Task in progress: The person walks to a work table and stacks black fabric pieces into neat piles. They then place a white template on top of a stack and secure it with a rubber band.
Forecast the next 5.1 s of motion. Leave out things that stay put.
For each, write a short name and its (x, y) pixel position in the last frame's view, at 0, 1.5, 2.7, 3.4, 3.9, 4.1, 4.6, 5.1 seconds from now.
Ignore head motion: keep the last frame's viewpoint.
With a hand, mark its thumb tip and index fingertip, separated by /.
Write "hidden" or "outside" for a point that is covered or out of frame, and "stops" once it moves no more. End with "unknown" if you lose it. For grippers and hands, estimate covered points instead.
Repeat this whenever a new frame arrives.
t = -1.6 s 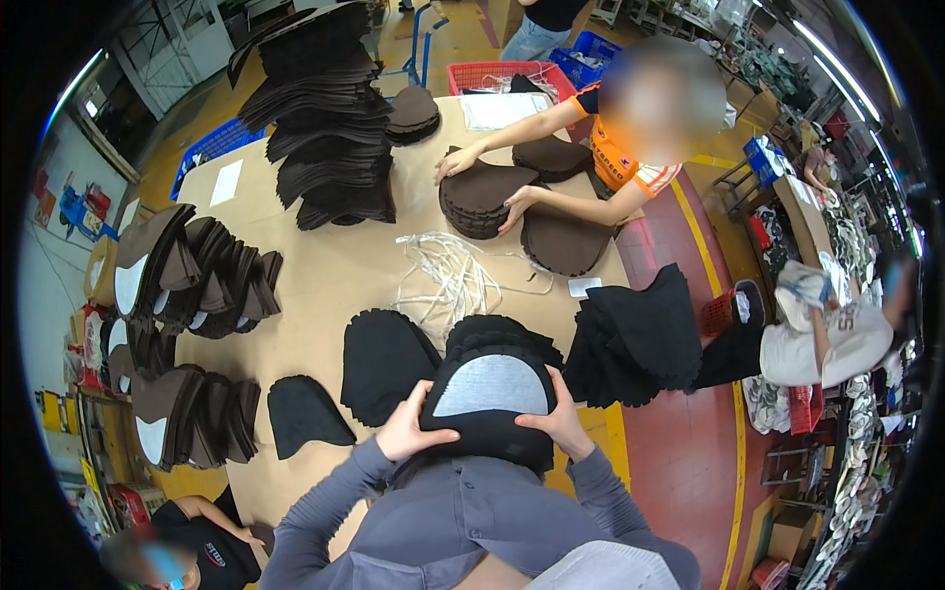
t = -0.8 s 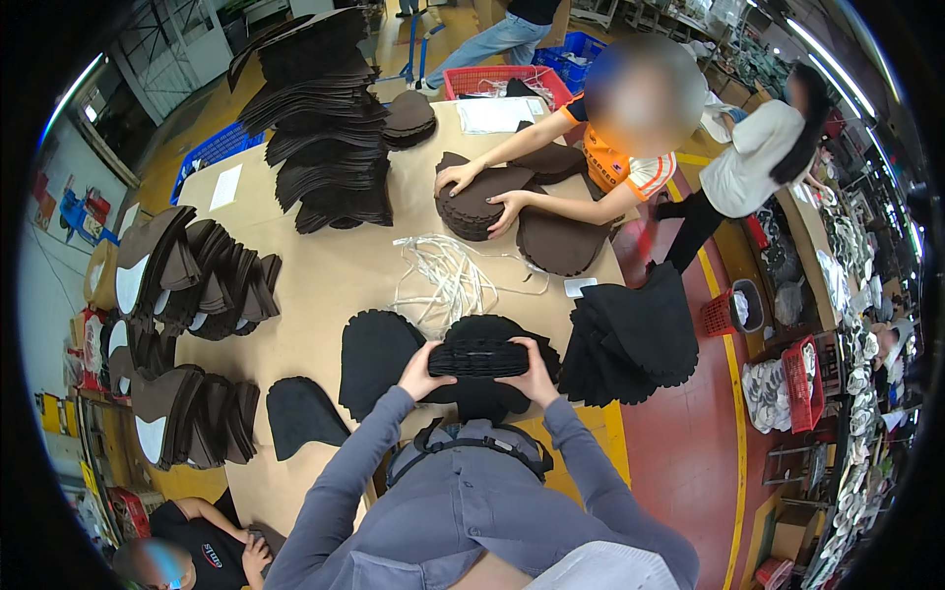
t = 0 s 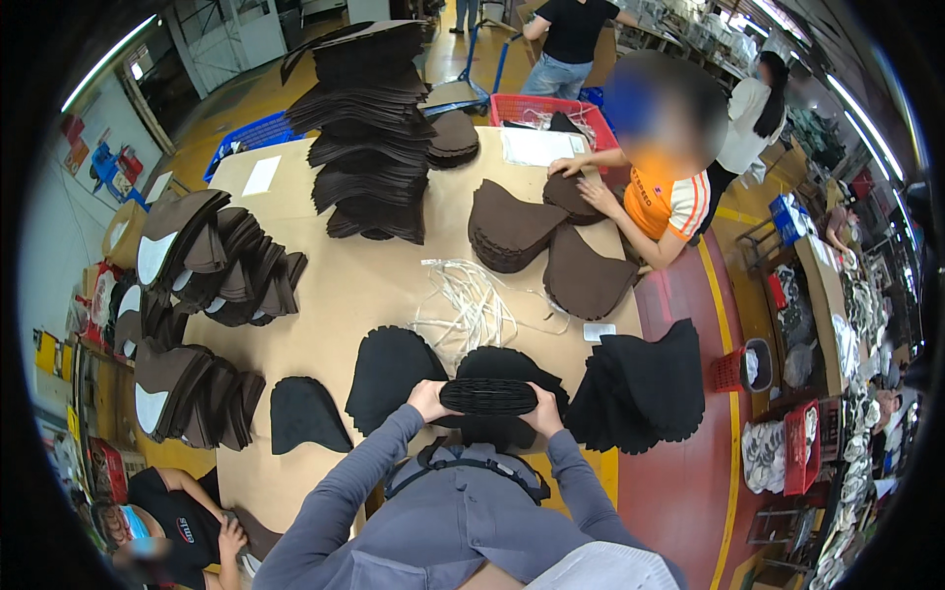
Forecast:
left hand: (462, 410)/(460, 396) (482, 414)/(481, 394) stops
right hand: (511, 407)/(518, 384) (529, 369)/(528, 357) (518, 367)/(526, 367) (516, 363)/(527, 349) (512, 365)/(514, 370) (508, 365)/(514, 372) (496, 361)/(511, 368) (490, 362)/(505, 362)

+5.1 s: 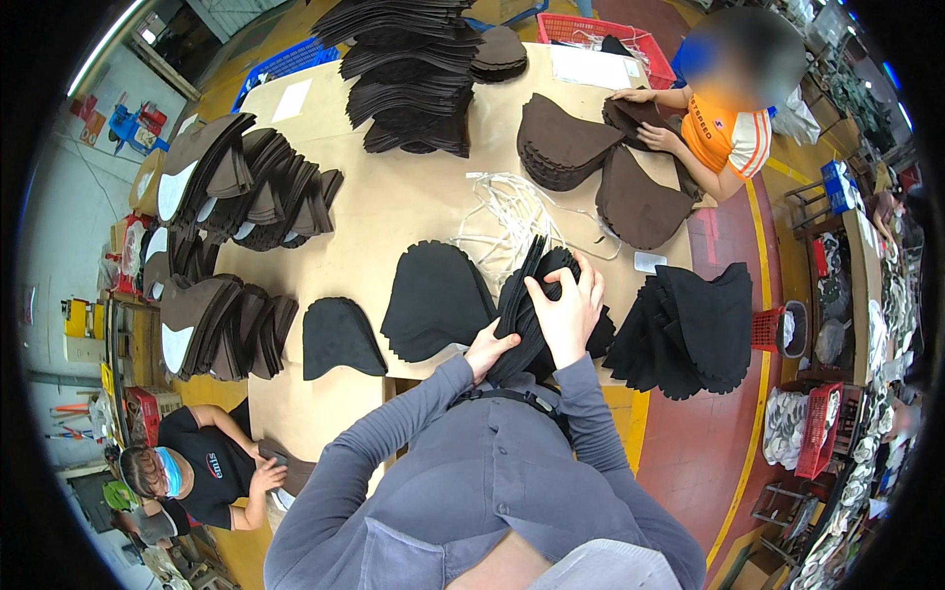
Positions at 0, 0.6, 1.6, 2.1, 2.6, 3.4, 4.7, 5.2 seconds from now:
stack of black fabric pieces with white patch: (527, 305) (526, 303) (539, 312) (537, 340) (525, 340) (524, 339) (354, 338) (347, 345)
left hand: (521, 335)/(522, 317) (526, 336)/(525, 318) (512, 335)/(503, 296) (506, 335)/(512, 318) (500, 323)/(503, 312) (494, 333)/(493, 322) (334, 353)/(318, 332) (324, 358)/(330, 353)
right hand: (539, 282)/(555, 284) (531, 281)/(557, 276) (561, 350)/(589, 308) (566, 333)/(568, 324) (560, 341)/(566, 326) (560, 352)/(556, 332) (371, 351)/(386, 331) (353, 343)/(369, 332)

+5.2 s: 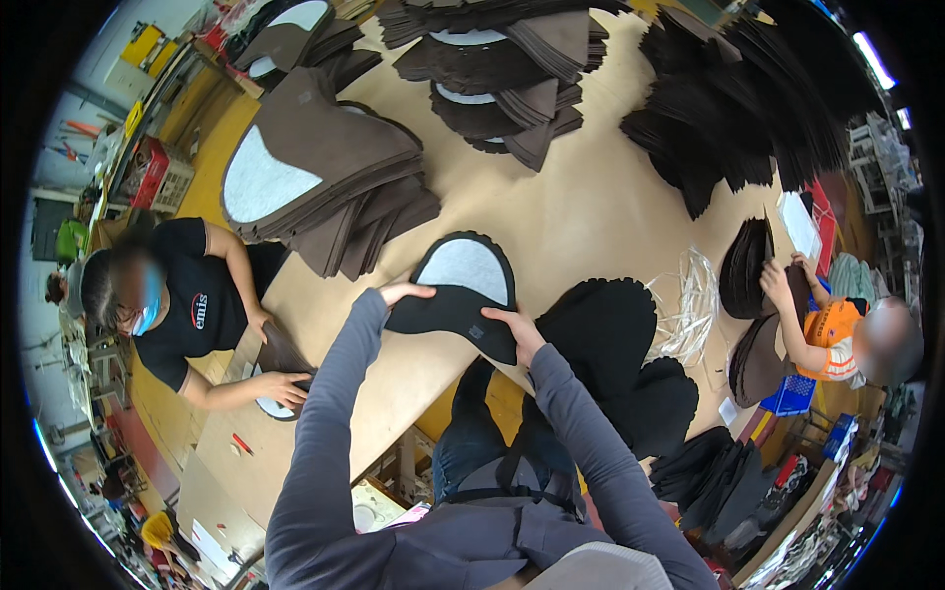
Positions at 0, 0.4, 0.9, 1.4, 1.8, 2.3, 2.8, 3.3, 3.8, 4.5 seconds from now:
stack of black fabric pieces with white patch: (461, 294) (479, 311) (490, 275) (471, 273) (472, 277) (486, 275) (486, 275) (486, 275) (486, 275) (487, 284)
white tying strip: hidden hidden hidden hidden hidden (689, 309) (641, 357) (499, 333) (490, 285) (492, 294)
left hand: (433, 296)/(429, 283) (454, 322)/(435, 268) (466, 305)/(447, 248) (445, 306)/(427, 270) (444, 293)/(453, 295) (541, 310)/(545, 290) (521, 374)/(531, 368) (471, 343)/(476, 335) (437, 296)/(439, 290) (452, 302)/(447, 290)
right hand: (486, 310)/(495, 298) (503, 322)/(521, 257) (508, 279)/(530, 232) (509, 299)/(515, 258) (566, 278)/(574, 261) (691, 304)/(686, 301) (726, 363)/(726, 354) (524, 347)/(515, 331) (542, 266)/(541, 270) (541, 272)/(528, 273)

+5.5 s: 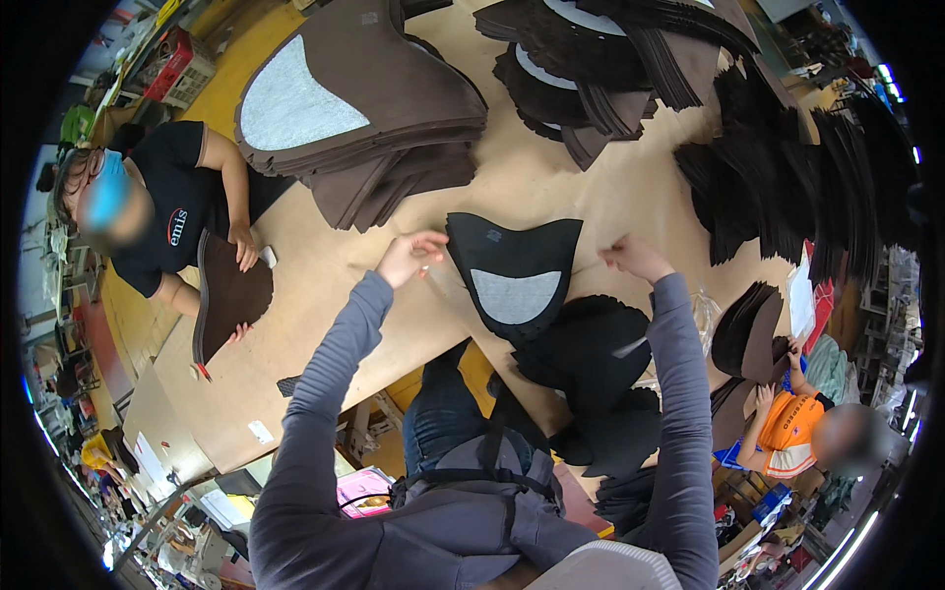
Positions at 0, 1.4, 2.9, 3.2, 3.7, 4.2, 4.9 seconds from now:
white tying strip: (585, 267) (484, 269) (475, 272) (482, 277) (481, 290) (484, 247) (460, 258)
left hand: (441, 261)/(449, 241) (468, 265)/(472, 262) (447, 267)/(450, 270) (453, 265)/(451, 269) (451, 281)/(459, 272) (496, 267)/(504, 263) (458, 254)/(456, 251)
right hand: (603, 258)/(608, 263) (491, 268)/(491, 261) (477, 259)/(476, 278) (467, 281)/(470, 301) (486, 291)/(491, 312) (469, 229)/(478, 247) (470, 260)/(469, 252)

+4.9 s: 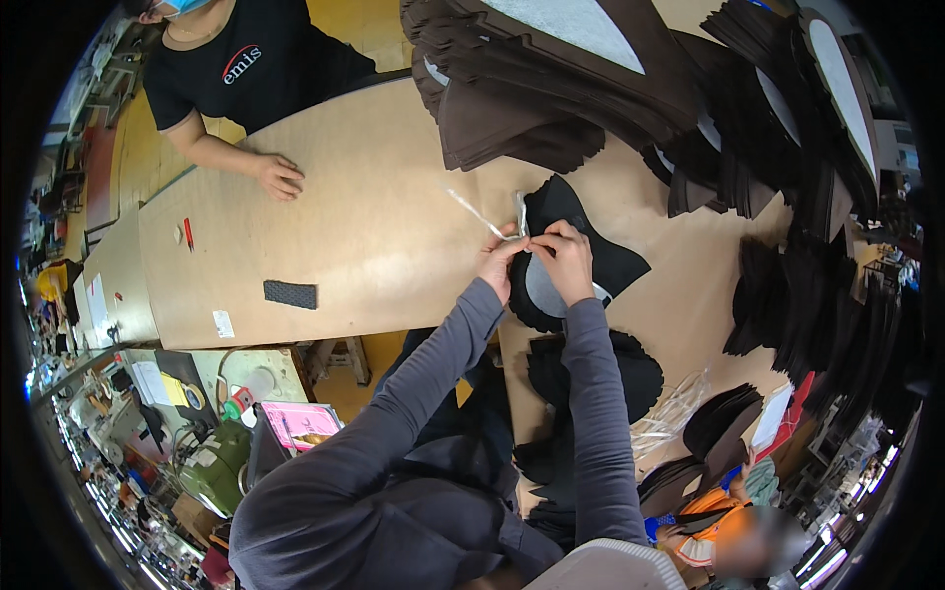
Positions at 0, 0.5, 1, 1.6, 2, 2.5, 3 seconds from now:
white tying strip: (526, 240) (533, 241) (529, 245) (530, 244) (558, 254) stops
left hand: (523, 235)/(521, 231) (520, 246)/(521, 240) (524, 241)/(527, 243) (516, 215)/(511, 221) (491, 220)/(490, 221) (513, 233)/(509, 232) (695, 268)/(711, 233)
right hand: (534, 247)/(537, 239) (535, 249)/(538, 243) (536, 249)/(541, 243) (540, 259)/(542, 261) (543, 449)/(545, 441) (400, 483)/(400, 481) (411, 564)/(419, 552)

